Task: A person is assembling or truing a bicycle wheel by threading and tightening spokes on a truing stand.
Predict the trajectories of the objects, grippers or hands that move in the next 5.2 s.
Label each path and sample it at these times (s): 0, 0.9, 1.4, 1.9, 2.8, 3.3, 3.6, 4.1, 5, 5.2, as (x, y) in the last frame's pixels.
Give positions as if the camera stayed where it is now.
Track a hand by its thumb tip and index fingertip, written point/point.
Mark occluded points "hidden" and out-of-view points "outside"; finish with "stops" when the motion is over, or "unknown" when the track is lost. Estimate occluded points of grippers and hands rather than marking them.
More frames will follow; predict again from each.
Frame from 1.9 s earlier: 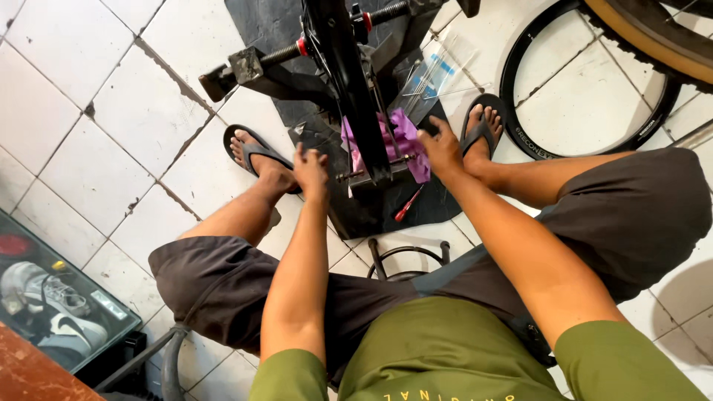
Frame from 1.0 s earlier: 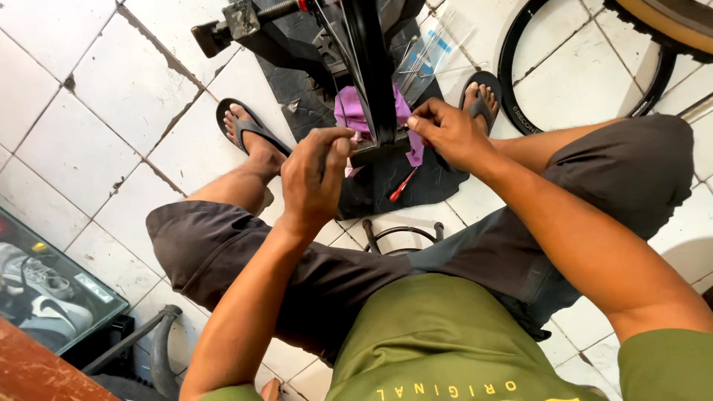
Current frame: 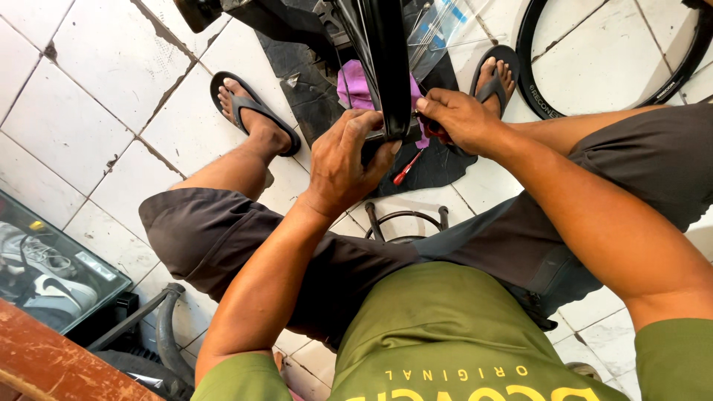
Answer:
black spoked bicycle wheel with red hub: (383, 50) (386, 48) (384, 50) (387, 48) outside outside outside outside outside outside
small red ring-shaped spoke wrench: (436, 129) (436, 131) (439, 132) (438, 128) (418, 84) (388, 75) (385, 72) (375, 80) (392, 62) (392, 69)
left hand: (396, 137)/(383, 116) (396, 137)/(381, 118) (395, 145)/(370, 130) (388, 136)/(381, 119) (383, 139)/(363, 135) (374, 143)/(371, 116) (372, 146)/(371, 110) (379, 144)/(367, 116) (383, 132)/(378, 110) (383, 137)/(378, 116)
right hand: (422, 98)/(431, 119) (417, 95)/(425, 125) (419, 92)/(427, 116) (418, 89)/(429, 115) (418, 73)/(409, 64) (394, 78)/(382, 64) (381, 77)/(378, 63) (369, 89)/(375, 81) (390, 56)/(397, 72) (396, 64)/(401, 75)

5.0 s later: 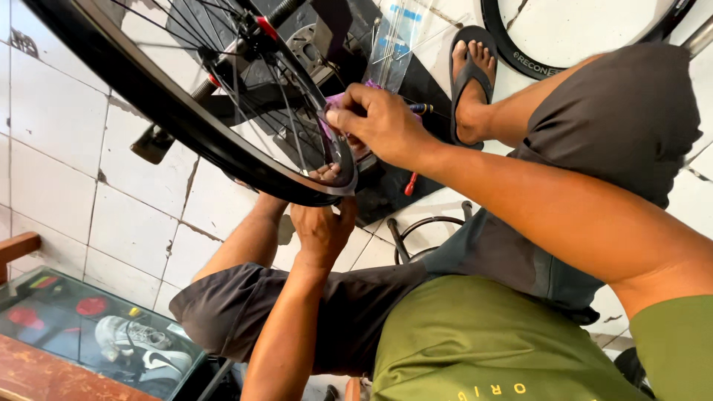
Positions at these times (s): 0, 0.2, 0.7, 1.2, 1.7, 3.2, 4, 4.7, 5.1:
black spoked bicycle wheel with red hub: (212, 72) (212, 77) (208, 71) (209, 74) (227, 85) (300, 137) (299, 162) (303, 156) (302, 157)
small red ring-shaped spoke wrench: (332, 118) (336, 122) (323, 137) (321, 142) (323, 140) (364, 97) (391, 127) (396, 148) (391, 142)
left hand: (350, 179)/(336, 163) (353, 182)/(341, 166) (354, 182)/(338, 165) (353, 180)/(328, 156) (351, 197)/(323, 176) (335, 190)/(312, 170) (322, 211)/(306, 185) (332, 205)/(310, 185) (330, 205)/(312, 185)
right hand: (328, 115)/(341, 124) (338, 118)/(348, 123) (323, 144)/(334, 146) (329, 146)/(320, 132) (328, 134)/(329, 136) (367, 86)/(371, 93) (384, 111)/(386, 121) (371, 128)/(394, 146) (376, 125)/(390, 138)

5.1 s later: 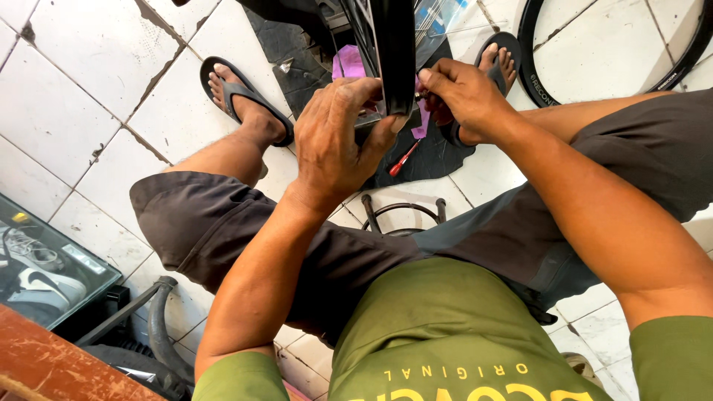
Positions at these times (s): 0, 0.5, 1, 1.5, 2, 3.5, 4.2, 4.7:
black spoked bicycle wheel with red hub: (388, 47) (386, 48) (384, 33) outside outside outside outside outside
small red ring-shaped spoke wrench: (429, 98) (430, 83) (432, 65) (404, 37) (385, 52) (365, 61) (384, 21) (390, 42)
left hand: (396, 115)/(379, 87) (399, 134)/(376, 109) (391, 115)/(371, 118) outside (349, 35)/(336, 35) (387, 52)/(378, 70) (360, 47)/(362, 42) (370, 44)/(355, 13)
right hand: (422, 73)/(429, 93) (438, 70)/(424, 71) (440, 51)/(431, 49) (407, 42)/(418, 51) (391, 59)/(394, 65) (373, 63)/(381, 70) (395, 21)/(397, 24) (396, 44)/(397, 43)

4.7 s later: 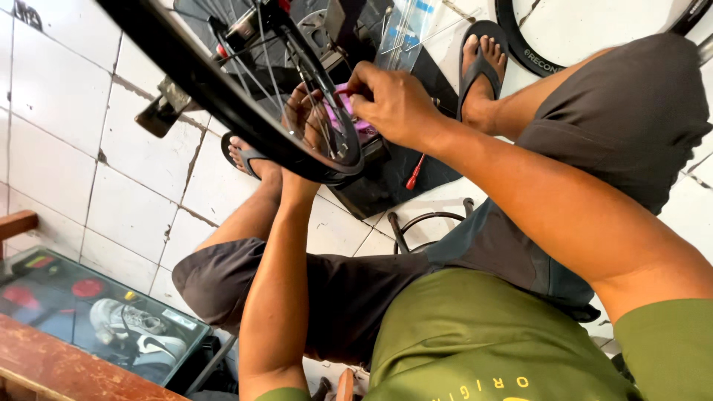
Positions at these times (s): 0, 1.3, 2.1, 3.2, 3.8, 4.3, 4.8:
black spoked bicycle wheel with red hub: (245, 67) (218, 50) (218, 36) (212, 44) (218, 49) (218, 58) (213, 43)
small red ring-shaped spoke wrench: (344, 97) (327, 124) (330, 121) (333, 112) (333, 114) (333, 122) (331, 116)
left hand: (324, 109)/(309, 82) (317, 121)/(320, 110) (330, 107)/(331, 108) (312, 108)/(311, 108) (319, 112)/(318, 105) (318, 118)/(327, 128) (287, 106)/(306, 100)
right hand: (349, 98)/(351, 96) (333, 120)/(329, 118) (339, 124)/(337, 127) (339, 120)/(342, 120) (338, 125)/(340, 122) (337, 130)/(339, 130) (338, 119)/(334, 121)

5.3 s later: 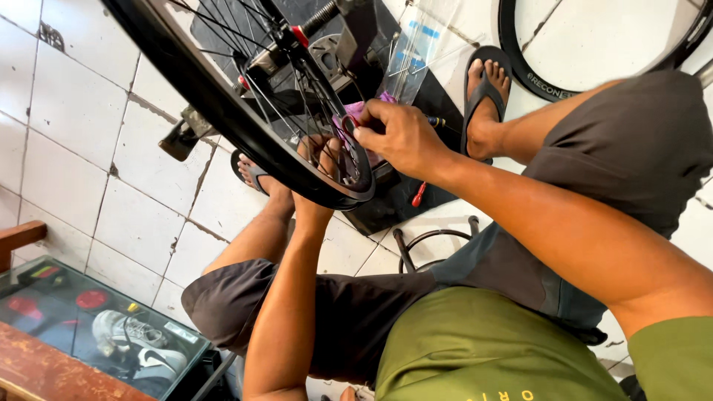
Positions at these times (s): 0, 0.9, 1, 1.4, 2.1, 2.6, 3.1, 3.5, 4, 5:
black spoked bicycle wheel with red hub: (254, 78) (320, 72) (328, 69) (337, 63) (303, 143) (335, 120) (332, 128) (327, 135) (330, 130) (334, 125)
small red ring-shaped spoke wrench: (349, 125) hidden hidden hidden hidden (392, 132) hidden hidden hidden hidden
left hand: (338, 138)/(335, 139) (338, 141)/(336, 125) (338, 139)/(337, 124) (351, 143)/(352, 124) (339, 199)/(322, 172) (364, 206)/(351, 191) (362, 200)/(343, 202) (373, 215)/(346, 212) (369, 209)/(344, 208) (375, 193)/(353, 188)
right hand: (358, 131)/(357, 131) (352, 152)/(355, 149) (350, 153)/(354, 150) (342, 151)/(349, 156) (360, 120)/(362, 124) (398, 117)/(382, 111) (383, 149)/(396, 149) stops

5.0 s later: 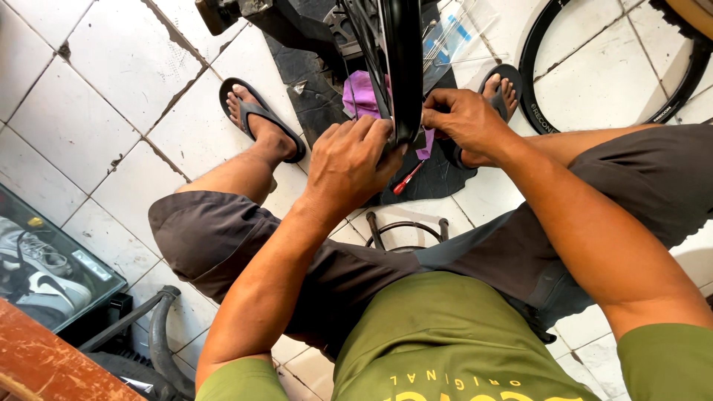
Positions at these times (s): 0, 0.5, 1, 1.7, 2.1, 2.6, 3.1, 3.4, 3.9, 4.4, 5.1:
black spoked bicycle wheel with red hub: (394, 58) (400, 41) (376, 3) outside outside outside outside outside outside outside outside
small red ring-shaped spoke wrench: hidden hidden hidden (422, 79) (387, 87) (383, 82) (381, 88) (382, 92) (385, 66) (383, 86) (379, 86)
left hand: (407, 145)/(389, 131) (390, 53)/outside (390, 132)/(378, 106) (318, 48)/(311, 26) (379, 76)/(372, 61) (385, 82)/(376, 67) (373, 84)/(373, 77) (378, 88)/(368, 100) (358, 77)/(359, 91) (369, 80)/(359, 83) (387, 86)/(379, 106)
right hand: (415, 109)/(423, 119) (414, 112)/(426, 124) (411, 114)/(423, 123) (430, 84)/(412, 77) (398, 89)/(397, 88) (390, 91)/(391, 95) (384, 102)/(386, 97) (388, 98)/(382, 98) (396, 68)/(390, 73) (387, 90)/(388, 96) (389, 91)/(392, 94)

